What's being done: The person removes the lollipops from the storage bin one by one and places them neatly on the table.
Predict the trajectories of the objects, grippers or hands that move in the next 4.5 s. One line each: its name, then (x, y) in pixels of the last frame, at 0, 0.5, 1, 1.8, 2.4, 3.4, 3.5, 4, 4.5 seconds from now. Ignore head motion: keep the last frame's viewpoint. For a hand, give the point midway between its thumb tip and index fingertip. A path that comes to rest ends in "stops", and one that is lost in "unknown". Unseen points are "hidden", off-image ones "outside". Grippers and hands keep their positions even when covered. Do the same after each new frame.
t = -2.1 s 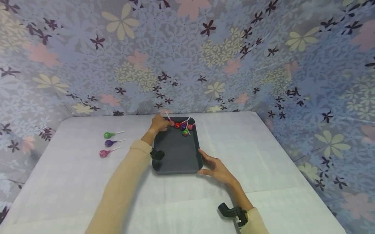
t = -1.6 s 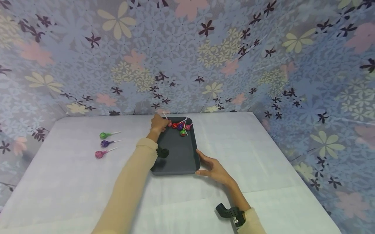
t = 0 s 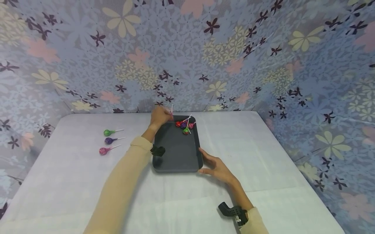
pink lollipop: (171, 118) (158, 115) (139, 128) (111, 150) (104, 156) stops
left hand: (177, 117) (165, 118) (147, 129) (120, 149) (113, 154) (114, 150) (118, 149) (150, 143) (170, 137)

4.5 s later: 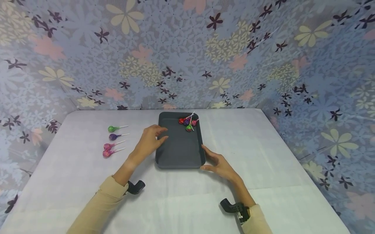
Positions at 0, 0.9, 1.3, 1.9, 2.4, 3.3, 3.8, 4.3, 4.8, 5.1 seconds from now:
green lollipop: (189, 128) (189, 128) (189, 128) (189, 127) (189, 126) (180, 123) (174, 126) (167, 127) (153, 126) (147, 126)
left hand: (173, 134) (191, 128) (192, 127) (193, 126) (193, 129) (185, 124) (180, 125) (173, 127) (161, 127) (154, 126)

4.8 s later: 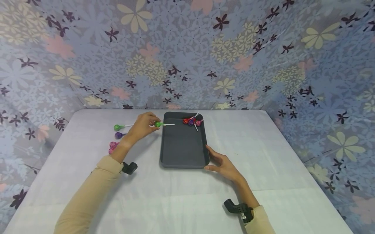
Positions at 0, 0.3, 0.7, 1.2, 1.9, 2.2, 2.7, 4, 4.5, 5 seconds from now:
green lollipop: (158, 124) (152, 124) (142, 124) (141, 126) stops
left hand: (165, 125) (159, 124) (149, 124) (147, 125) (148, 127) (147, 126) (148, 128) (173, 118) (186, 119) (192, 117)

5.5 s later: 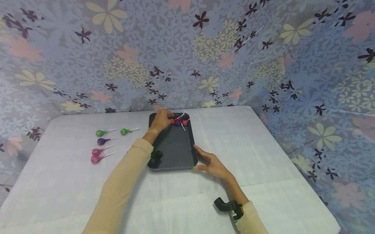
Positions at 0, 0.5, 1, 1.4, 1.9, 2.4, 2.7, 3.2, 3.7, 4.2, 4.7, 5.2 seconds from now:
red lollipop: (173, 122) (173, 120) (173, 120) (169, 117) (162, 116) (151, 120) (140, 125) (129, 131) (124, 139) stops
left hand: (179, 117) (179, 119) (179, 119) (176, 117) (169, 117) (158, 121) (148, 126) (136, 132) (131, 139) (131, 136) stops

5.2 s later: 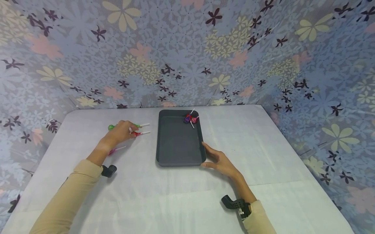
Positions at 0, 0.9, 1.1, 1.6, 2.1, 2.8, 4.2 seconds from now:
left hand: (142, 132) (182, 119) (188, 118) (192, 118) (191, 120) (192, 119) (185, 119)

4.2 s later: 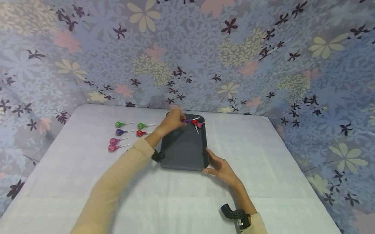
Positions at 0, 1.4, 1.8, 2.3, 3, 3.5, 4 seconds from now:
purple lollipop: (186, 121) (153, 132) (142, 135) (141, 142) stops
left hand: (191, 122) (160, 132) (150, 135) (148, 141) stops

